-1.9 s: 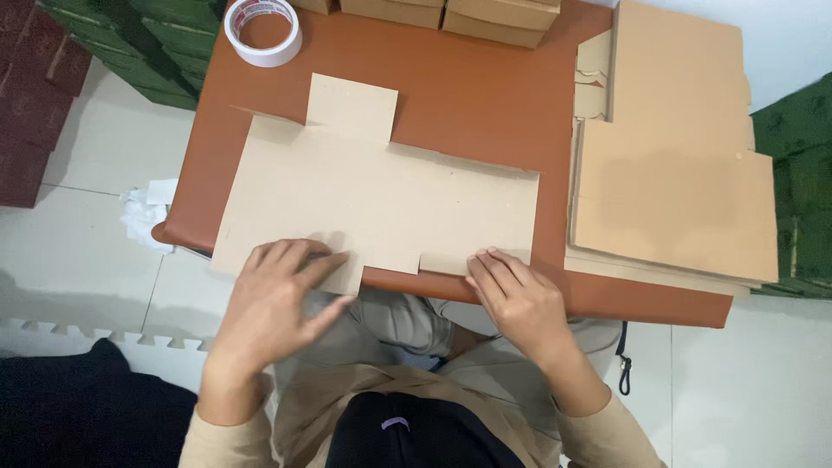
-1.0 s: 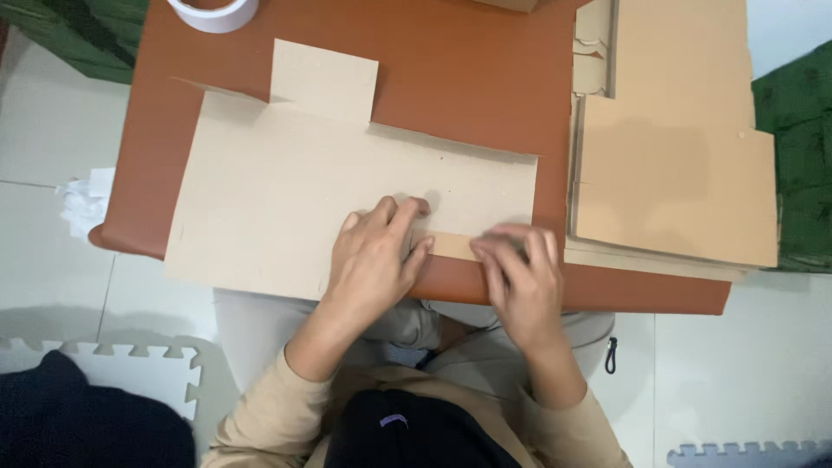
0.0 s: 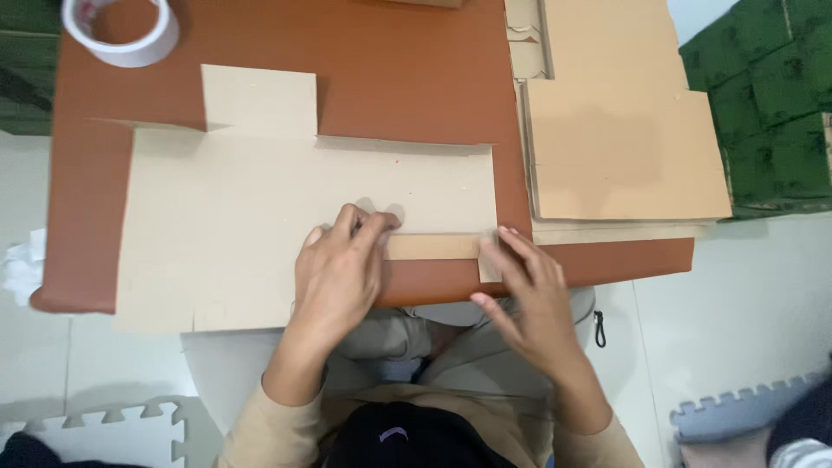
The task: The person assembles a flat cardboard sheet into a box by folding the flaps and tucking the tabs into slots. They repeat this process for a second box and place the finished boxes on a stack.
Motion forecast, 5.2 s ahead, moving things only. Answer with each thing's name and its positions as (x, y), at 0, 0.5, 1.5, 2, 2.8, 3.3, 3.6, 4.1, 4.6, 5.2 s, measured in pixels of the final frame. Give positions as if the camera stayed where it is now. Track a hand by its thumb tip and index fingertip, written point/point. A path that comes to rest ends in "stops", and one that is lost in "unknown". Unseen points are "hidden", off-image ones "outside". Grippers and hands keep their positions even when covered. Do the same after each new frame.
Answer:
die-cut cardboard box blank: (293, 198) (296, 218) (286, 208) (285, 217) (312, 225) (341, 226) (325, 217) (314, 214) (314, 225) (324, 231)
left hand: (379, 235)/(396, 227) (461, 261)/(455, 258) (446, 261)/(448, 262) (382, 331)/(393, 265) (357, 325)/(341, 265) (357, 287)/(355, 287) (354, 274)/(351, 258) (341, 277)/(356, 277) (324, 356)/(326, 282) (265, 367)/(243, 311)
right hand: (474, 294)/(481, 243) (489, 296)/(487, 257) (476, 287)/(475, 264) (473, 273)/(477, 275) (448, 261)/(429, 256) (394, 283)/(393, 274) (398, 261)/(389, 247) (405, 286)/(374, 276) (424, 280)/(403, 269) (350, 290)/(329, 290)

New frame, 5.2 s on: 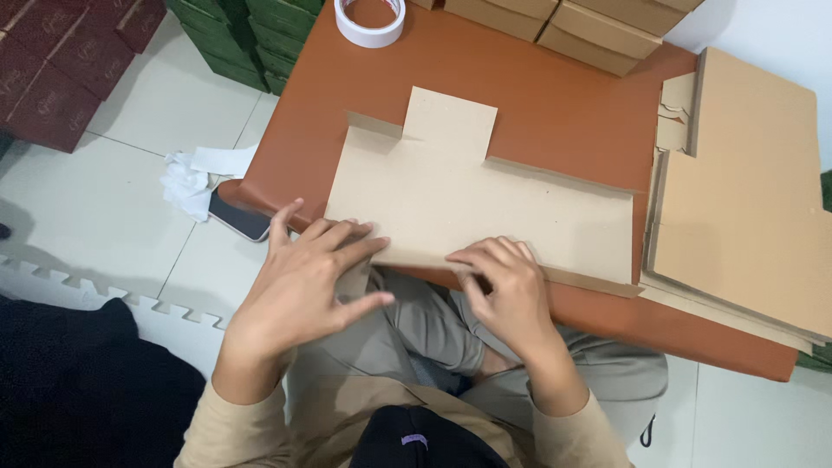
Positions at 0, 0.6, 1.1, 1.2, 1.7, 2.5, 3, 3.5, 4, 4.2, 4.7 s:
die-cut cardboard box blank: (468, 208) (466, 197) (462, 199) (464, 201) (470, 204) (475, 200) (491, 205) (504, 211) (483, 218) (426, 227) (451, 166)
left hand: (388, 297)/(382, 248) (385, 227)/(392, 215) (370, 217)/(380, 223) (372, 217)/(382, 224) (324, 257)/(336, 241) (319, 213)/(346, 209) (308, 210)/(352, 208) (363, 265)/(371, 217) (330, 255)/(339, 208) (294, 278)/(332, 266) (464, 344)/(480, 342)
right hand: (462, 268)/(448, 261) (450, 272)/(446, 246) (392, 264)/(384, 241) (425, 271)/(416, 245) (376, 258)/(366, 244) (350, 254)/(352, 221) (398, 269)/(387, 236) (484, 289)/(524, 246) (474, 265)/(477, 270) (460, 255)/(452, 251) (494, 290)/(472, 243)

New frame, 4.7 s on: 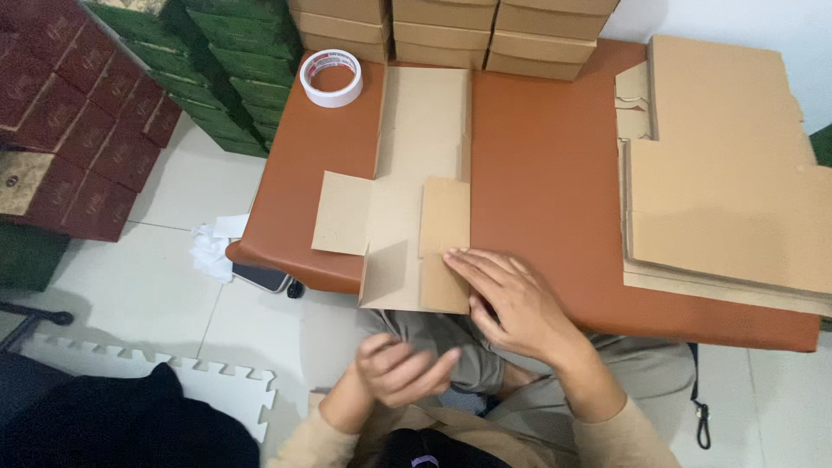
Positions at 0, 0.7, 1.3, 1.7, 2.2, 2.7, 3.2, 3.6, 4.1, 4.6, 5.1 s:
die-cut cardboard box blank: (413, 195) (416, 177) (412, 175) (409, 173) (408, 189) (422, 192) (423, 180) (419, 177) (421, 194) (423, 232) (437, 264)
left hand: (448, 358)/(460, 354) (379, 237)/(363, 249) (386, 234)/(389, 223) (386, 232)/(384, 224) (348, 239)/(301, 189) (372, 266)/(401, 256) (382, 250)/(372, 246) (389, 250)/(383, 214) (351, 275)/(380, 278) (368, 261)/(390, 252) (371, 301)/(362, 303)
right hand: (475, 303)/(446, 261) (463, 244)/(470, 250) (444, 250)/(442, 226) (420, 274)/(432, 220) (462, 283)/(433, 273) (479, 303)/(453, 294) (462, 245)/(466, 208) (457, 250)/(445, 227) (482, 296)/(449, 280) (468, 274)/(426, 258) (567, 324)/(533, 299)

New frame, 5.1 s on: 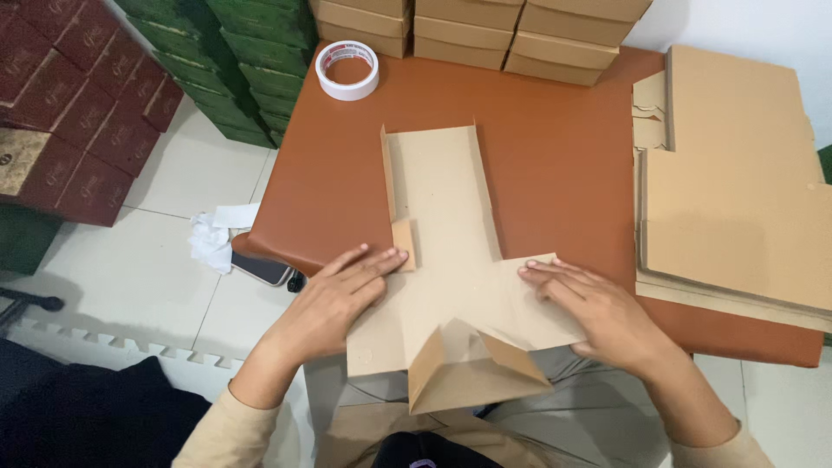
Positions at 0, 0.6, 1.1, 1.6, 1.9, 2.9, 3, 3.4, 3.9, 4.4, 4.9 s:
die-cut cardboard box blank: (452, 266) (454, 211) (452, 206) (457, 273) (455, 228) (458, 219) (463, 215) (461, 213) (464, 207) (464, 207) (476, 218)
left hand: (385, 302)/(376, 303) (371, 254)/(378, 258) (373, 256)/(371, 265) (388, 313)/(392, 303) (399, 290)/(382, 277) (406, 280)/(383, 259) (407, 269)/(386, 264) (405, 263)/(336, 209) (439, 296)/(443, 259) (402, 279)/(387, 239) (395, 298)/(396, 289)
right hand: (579, 333)/(547, 307) (534, 230)/(535, 226) (518, 255)/(527, 220) (543, 319)/(537, 294) (521, 271)/(519, 236) (516, 265)/(527, 246) (515, 260)/(537, 236) (513, 256)/(584, 216) (437, 312)/(448, 259) (496, 309)/(500, 270) (575, 223)/(599, 213)

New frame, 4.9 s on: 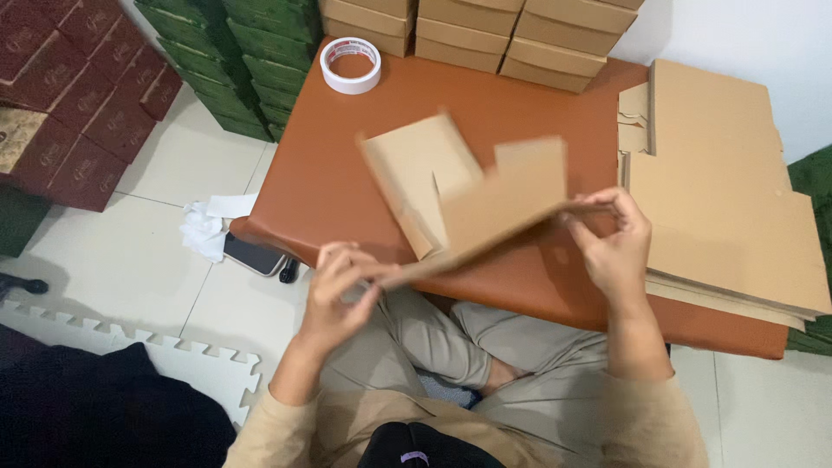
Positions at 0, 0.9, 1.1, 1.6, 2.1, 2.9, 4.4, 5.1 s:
die-cut cardboard box blank: (468, 208) (465, 215) (463, 217) (468, 216) (464, 213) (459, 214) (451, 220) (470, 200)
left hand: (389, 282)/(390, 272) (447, 293)/(456, 289) (482, 291)/(485, 292) (500, 304)/(508, 300) (495, 295)/(512, 301) (509, 303)/(509, 306) (469, 319)/(461, 275) (454, 296)/(463, 285)
right hand: (560, 217)/(583, 207) (514, 308)/(524, 304) (512, 294)/(512, 293) (525, 290)/(511, 289) (527, 292)/(515, 293) (527, 301)/(512, 293) (568, 268)/(568, 269) (499, 327)/(498, 315)

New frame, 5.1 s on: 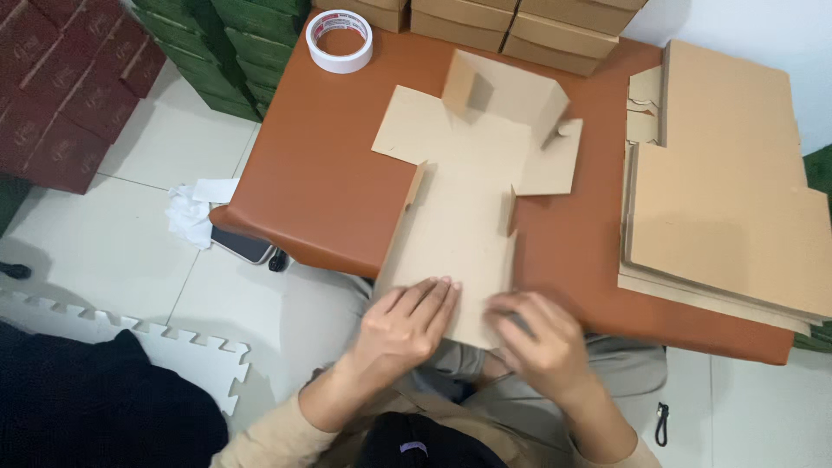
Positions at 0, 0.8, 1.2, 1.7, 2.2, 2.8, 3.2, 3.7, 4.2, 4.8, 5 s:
die-cut cardboard box blank: (465, 192) (473, 180) (473, 182) (476, 179) (476, 176) (476, 176) (475, 171) (483, 203) (487, 200) (501, 168) (490, 170)
left hand: (446, 296)/(456, 284) (436, 314)/(442, 312) (438, 309)/(442, 309) (426, 306)/(425, 299) (423, 298)/(417, 296) (437, 293)/(452, 282) (441, 281)/(450, 280) (409, 355)/(460, 278) (413, 280)/(429, 239) (433, 214)/(412, 192) (430, 218)/(412, 199)
right hand: (492, 329)/(492, 316) (513, 316)/(501, 317) (517, 309)/(504, 310) (527, 315)/(525, 306) (521, 303)/(524, 302) (457, 314)/(455, 278) (510, 320)/(513, 278) (525, 357)/(484, 290) (532, 310)/(521, 282) (535, 246)/(587, 218) (529, 244)/(589, 215)

